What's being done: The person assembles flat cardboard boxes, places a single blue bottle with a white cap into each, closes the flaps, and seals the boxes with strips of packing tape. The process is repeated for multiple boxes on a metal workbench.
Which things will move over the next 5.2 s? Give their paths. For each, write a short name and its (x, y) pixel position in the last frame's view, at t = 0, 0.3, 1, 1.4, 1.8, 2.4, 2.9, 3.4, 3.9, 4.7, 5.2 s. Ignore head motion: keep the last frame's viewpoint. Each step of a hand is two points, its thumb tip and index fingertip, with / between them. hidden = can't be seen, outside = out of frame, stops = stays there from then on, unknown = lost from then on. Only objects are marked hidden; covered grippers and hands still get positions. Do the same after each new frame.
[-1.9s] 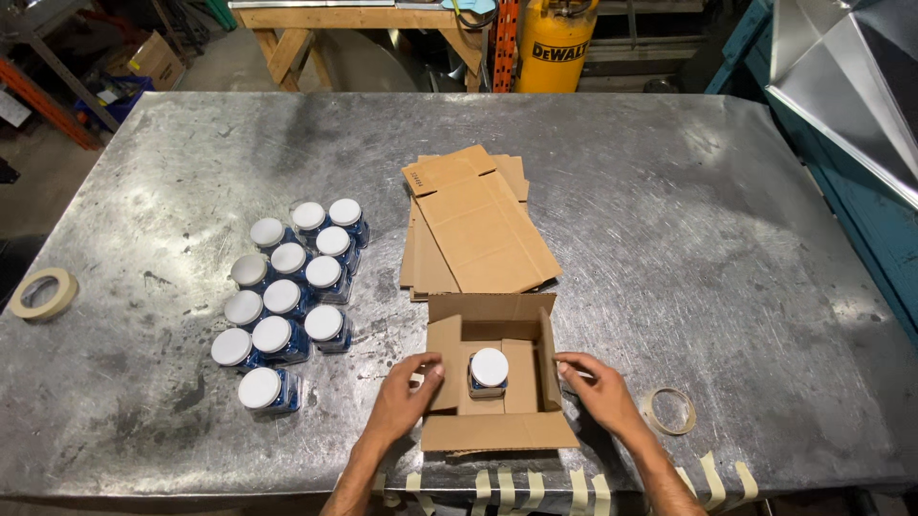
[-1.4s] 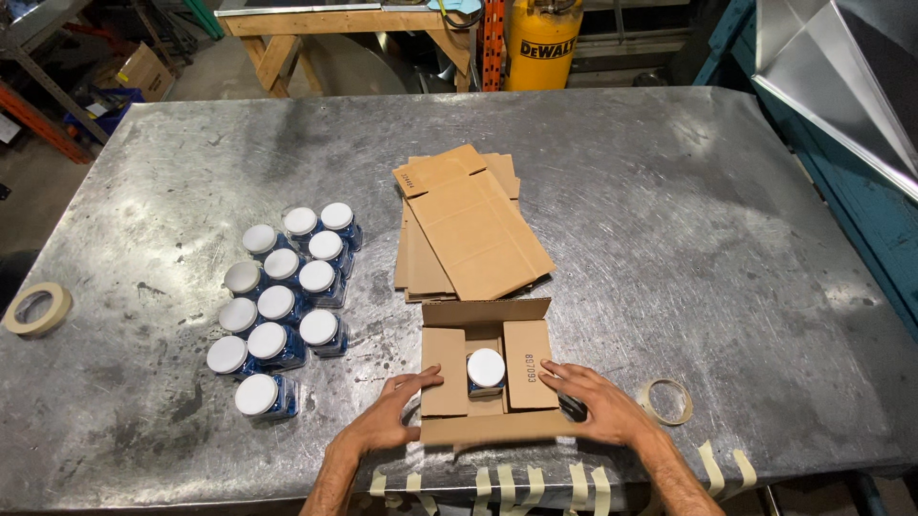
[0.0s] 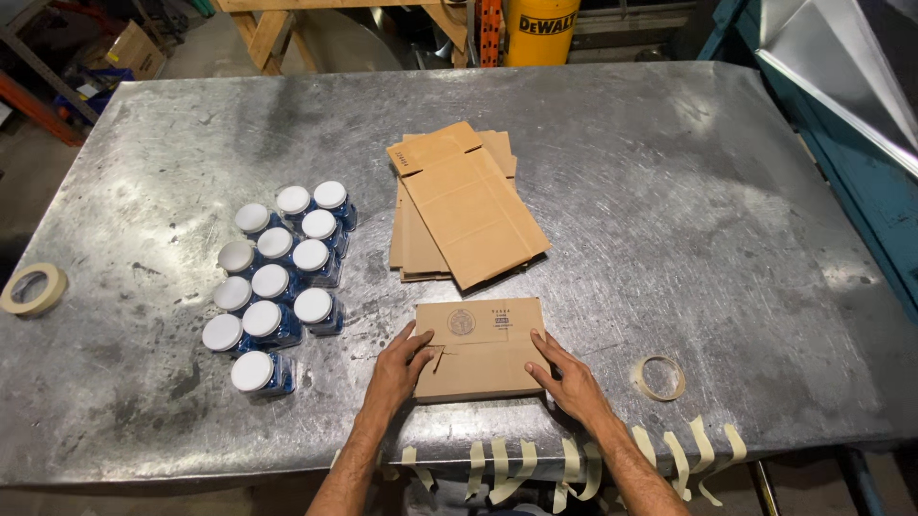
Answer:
masking tape strip: (524, 470) (524, 470) (524, 470) (524, 470) (524, 470) (524, 470) (524, 470) (524, 470) (521, 468) (516, 484) (518, 494)
left hand: (432, 352)/(434, 334) (432, 358)/(432, 330) (430, 357)/(426, 334) (433, 355)/(428, 332) (434, 366)/(427, 337) (432, 377)/(409, 344) (433, 449)/(435, 462) (488, 511)/outside (499, 495)/(490, 501) outside outside

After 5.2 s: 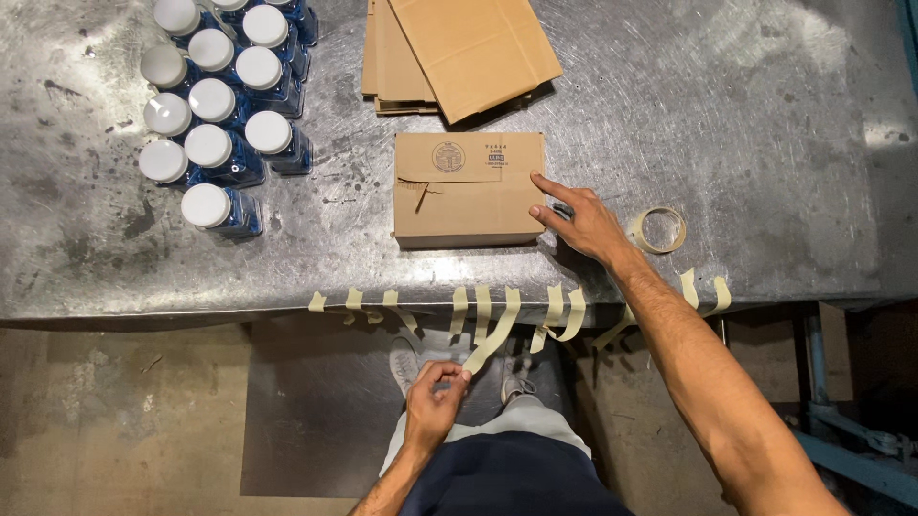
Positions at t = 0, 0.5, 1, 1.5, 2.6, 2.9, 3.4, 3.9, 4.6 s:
masking tape strip: (498, 333) (503, 337) (486, 200) (463, 195) (491, 204) (477, 178) (487, 175) (474, 178) (469, 182)
left hand: (466, 375)/(467, 377) (474, 372)/(491, 363) (433, 178)/(430, 182) (402, 178)/(397, 184) (488, 185)/(486, 182) (511, 178)/(509, 174) (524, 180)/(525, 162) (515, 185)/(513, 179) (471, 223)/(437, 180)
right hand: (535, 210)/(532, 175) (535, 212)/(533, 177) (536, 209)/(534, 178) (534, 208)/(533, 175) (534, 210)/(535, 177) (531, 211)/(539, 174) (529, 212)/(552, 164) (534, 216)/(539, 188) (486, 221)/(480, 184)

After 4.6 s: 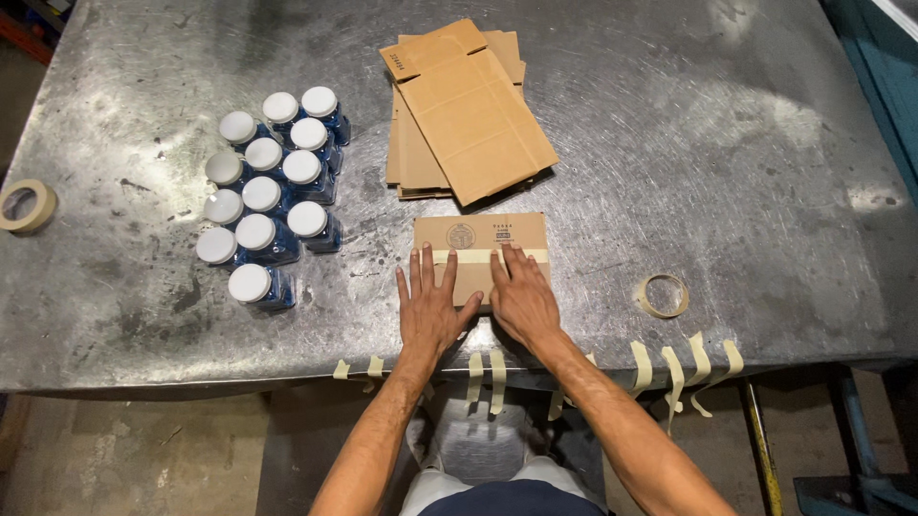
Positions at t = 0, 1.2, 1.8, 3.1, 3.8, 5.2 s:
small printed cardboard box: (480, 261) (478, 260) (620, 207) (619, 72) (609, 80) (609, 80)
long plain cardboard box: (469, 112) (469, 112) (469, 112) (469, 112) (471, 129) (451, 241)
masking tape strip: (480, 257) (485, 250) (622, 200) (621, 55) (617, 63) (617, 63)
left hand: (484, 292)/(453, 254) (441, 229)/(420, 204) (567, 227)/(555, 229) (579, 109)/(567, 106) (443, 184)/(427, 176) (400, 229)/(407, 222)
right hand: (498, 289)/(491, 256) (540, 286)/(574, 282) (642, 243)/(660, 234) (654, 112)/(669, 108) (533, 167)/(542, 156) (505, 284)/(514, 262)

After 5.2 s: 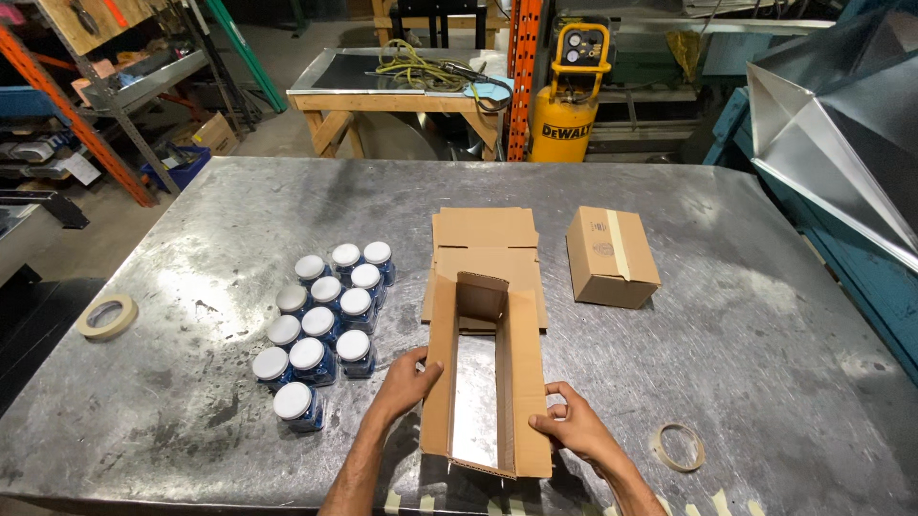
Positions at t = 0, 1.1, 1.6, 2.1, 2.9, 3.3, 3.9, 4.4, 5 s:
long plain cardboard box: (485, 376) (504, 383) (502, 382) (506, 375) (508, 377) (501, 387) (508, 387) stops
left hand: (440, 362)/(444, 357) (414, 367)/(408, 358) (416, 377)/(413, 353) (447, 371)/(434, 355) (448, 370)/(427, 316) (436, 380)/(435, 368) (443, 371)/(439, 361) (442, 372)/(439, 366) (443, 370)/(435, 349)
right hand: (531, 421)/(539, 401) (583, 363)/(612, 345) (582, 399)/(597, 388) (581, 386)/(580, 386) (579, 390)/(602, 340) (580, 390)/(579, 371) (580, 393)/(583, 367) (593, 390)/(585, 371) (593, 401)/(586, 375)

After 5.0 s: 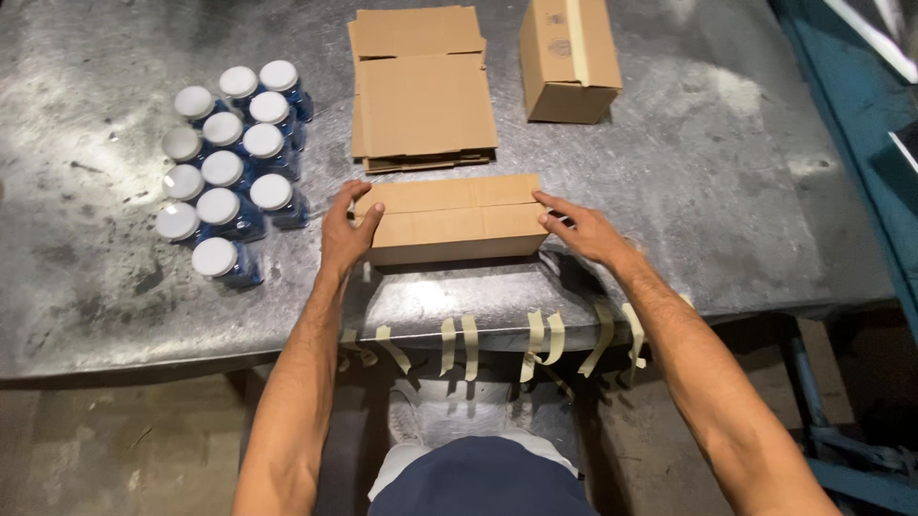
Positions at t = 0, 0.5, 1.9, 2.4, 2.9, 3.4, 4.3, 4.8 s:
masking tape strip: (351, 341) (351, 341) (351, 341) (351, 341) (358, 346) (356, 345) (394, 250) (398, 249)
left hand: (381, 205)/(369, 184) (379, 205)/(372, 180) (323, 315)/(327, 310) (350, 333)/(354, 330) (353, 329)/(350, 325) (352, 337)/(350, 332) (360, 201)/(358, 199) (358, 201)/(353, 201)
right hand: (542, 218)/(536, 193) (537, 209)/(533, 195) (509, 223)/(505, 203) (517, 219)/(512, 193) unknown

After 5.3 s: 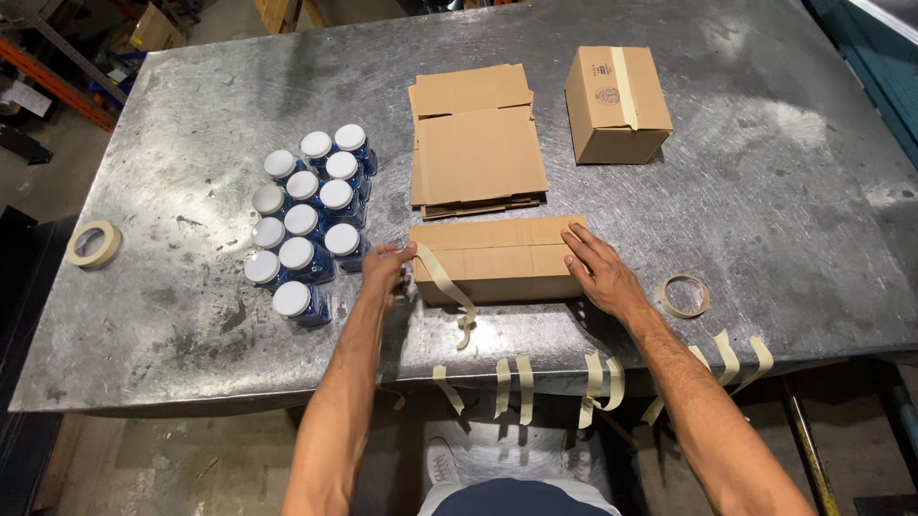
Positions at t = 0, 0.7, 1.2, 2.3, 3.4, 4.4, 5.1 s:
masking tape strip: (450, 290) (453, 290) (458, 296) (501, 298) (517, 257) (511, 244) (495, 243)
left hand: (413, 242)/(395, 249) (434, 246)/(431, 239) (431, 244)/(430, 238) (433, 245)/(431, 238) (439, 250)/(432, 249) (440, 253)/(431, 252) (435, 244)/(426, 242)

